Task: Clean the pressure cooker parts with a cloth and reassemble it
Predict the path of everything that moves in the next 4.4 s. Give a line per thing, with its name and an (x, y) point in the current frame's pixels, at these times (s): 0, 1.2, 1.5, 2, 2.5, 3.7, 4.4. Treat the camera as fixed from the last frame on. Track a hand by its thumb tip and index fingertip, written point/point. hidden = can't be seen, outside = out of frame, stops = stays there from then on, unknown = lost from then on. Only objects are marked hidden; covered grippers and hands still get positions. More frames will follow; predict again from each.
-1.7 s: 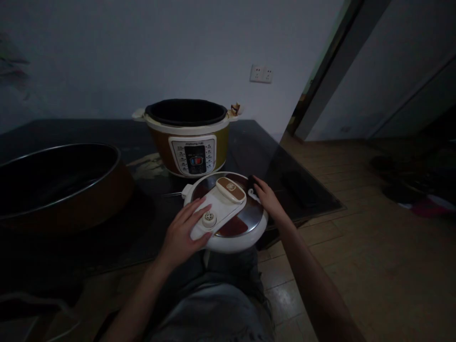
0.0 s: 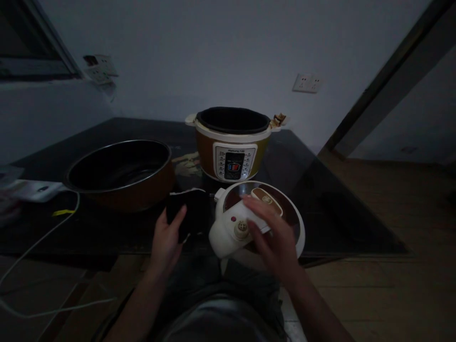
white and steel pressure cooker lid: (258, 219) (257, 229) (257, 232) (257, 234) (256, 233) (253, 227) (253, 224)
black and white cleaning cloth: (188, 213) (226, 187) (239, 189) (221, 193) (213, 190) (193, 200) (210, 222)
left hand: (189, 204)/(187, 199) (228, 191)/(228, 187) (240, 191)/(244, 183) (222, 199)/(224, 187) (216, 194)/(217, 195) (194, 204)/(189, 198) (210, 229)/(209, 211)
right hand: (248, 220)/(239, 199) (253, 210)/(247, 194) (253, 208)/(248, 194) (252, 209)/(247, 195) (251, 209)/(247, 195) (249, 204)/(245, 191) (248, 202)/(245, 189)

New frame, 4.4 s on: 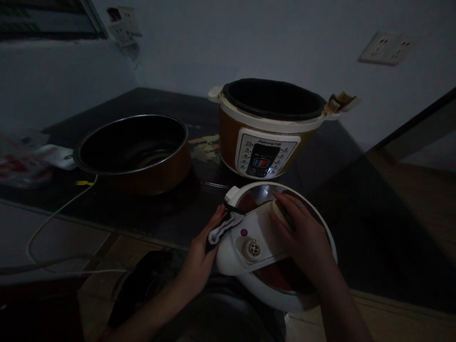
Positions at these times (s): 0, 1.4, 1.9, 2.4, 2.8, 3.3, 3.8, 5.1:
white and steel pressure cooker lid: (276, 243) (278, 246) (278, 247) (275, 248) (278, 246) (279, 247) (274, 247) (291, 258)
black and white cleaning cloth: (223, 226) (248, 208) (267, 191) (275, 193) (259, 231) (262, 209) (287, 276) (300, 259)
left hand: (222, 235)/(224, 211) (233, 220)/(258, 210) (262, 203)/(281, 192) (275, 200)/(285, 190) (246, 243)/(272, 226) (255, 228)/(273, 208) (277, 302)/(296, 262) (270, 271)/(283, 255)
right hand: (274, 213)/(272, 195) (282, 211)/(287, 186) (283, 212)/(285, 185) (286, 210)/(289, 184) (287, 209)/(289, 186) (292, 210)/(288, 188) (307, 211)/(297, 192) (316, 279)/(304, 259)

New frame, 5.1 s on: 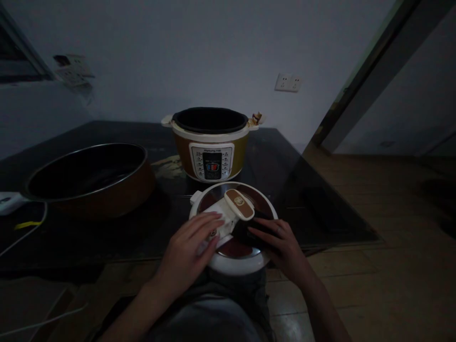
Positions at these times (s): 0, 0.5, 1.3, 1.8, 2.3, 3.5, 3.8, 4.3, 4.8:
white and steel pressure cooker lid: (234, 226) (233, 226) (233, 228) (233, 227) (231, 225) (223, 226) (229, 226) stops
black and white cleaning cloth: (249, 231) (265, 214) (237, 190) (255, 231) (217, 219) (193, 243) (196, 222) (191, 256) (191, 237)
left hand: (221, 240)/(228, 225) (223, 245)/(217, 211) (221, 241)/(218, 211) (221, 243)/(216, 209) (193, 225)/(201, 203) (200, 266)/(201, 223) (199, 233)/(205, 212) (199, 267)/(190, 241) (199, 251)/(192, 226)
right hand: (262, 242)/(250, 229) (268, 219)/(263, 207) (245, 201)/(229, 196) (259, 254)/(240, 232) (216, 236)/(207, 218) (209, 239)/(196, 228) (224, 208)/(218, 191) (227, 205)/(219, 191) (226, 204)/(220, 191)

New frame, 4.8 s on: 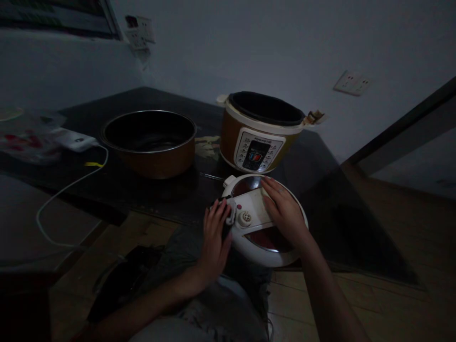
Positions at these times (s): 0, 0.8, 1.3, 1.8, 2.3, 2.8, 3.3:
black and white cleaning cloth: (226, 217) (240, 219) (245, 163) (286, 190) (292, 210) (285, 209) (279, 190)
left hand: (230, 232)/(230, 208) (262, 235)/(272, 228) (245, 159)/(250, 157) (287, 185)/(291, 182) (288, 211)/(301, 203) (273, 214)/(302, 223) (282, 201)/(297, 194)
right hand: (265, 197)/(259, 182) (274, 193)/(259, 183) (290, 194)/(281, 179) (273, 220)/(284, 196) (274, 219)/(283, 201) (280, 221)/(288, 197) (277, 221)/(290, 196)

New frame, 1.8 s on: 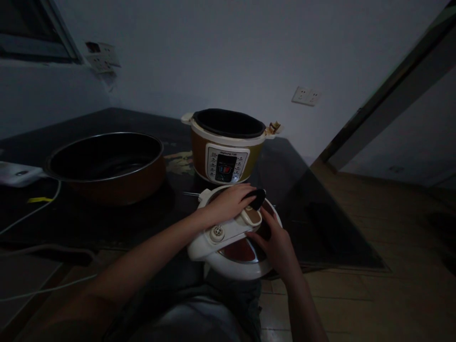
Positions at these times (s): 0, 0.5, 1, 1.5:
black and white cleaning cloth: (255, 199) (262, 218) (253, 218) (248, 199)
left hand: (255, 194)/(259, 190) (258, 219)/(270, 209) (243, 225)/(269, 230) (252, 210)/(265, 201)

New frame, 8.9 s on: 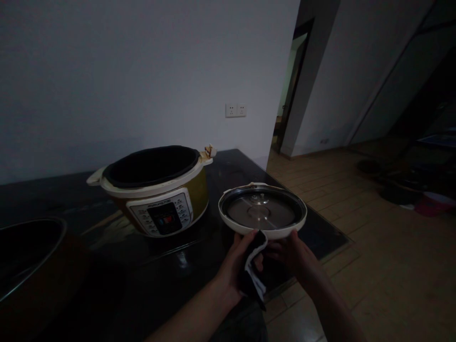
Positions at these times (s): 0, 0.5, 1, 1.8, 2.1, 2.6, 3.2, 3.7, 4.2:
white and steel pressure cooker lid: (262, 211) (262, 208) (263, 210) (249, 208) stops
black and white cleaning cloth: (253, 268) (237, 283) (218, 301) (220, 235) (220, 210) (163, 160) (166, 186) (158, 209) (148, 173)
gold and white pressure cooker body: (157, 191) (157, 191) (157, 191) (157, 191) (159, 196) (165, 197) (164, 201) (157, 217) (156, 220)
left hand: (253, 229)/(254, 230) (238, 239)/(250, 244) (213, 275)/(217, 268) (139, 262)/(162, 237) (114, 192)/(127, 182) (150, 193)/(145, 183) (141, 199)/(141, 191) (128, 226)/(123, 212) (39, 217)/(50, 203)
right hand: (289, 229)/(272, 230) (290, 223)/(273, 225) (296, 232)/(278, 237) unknown

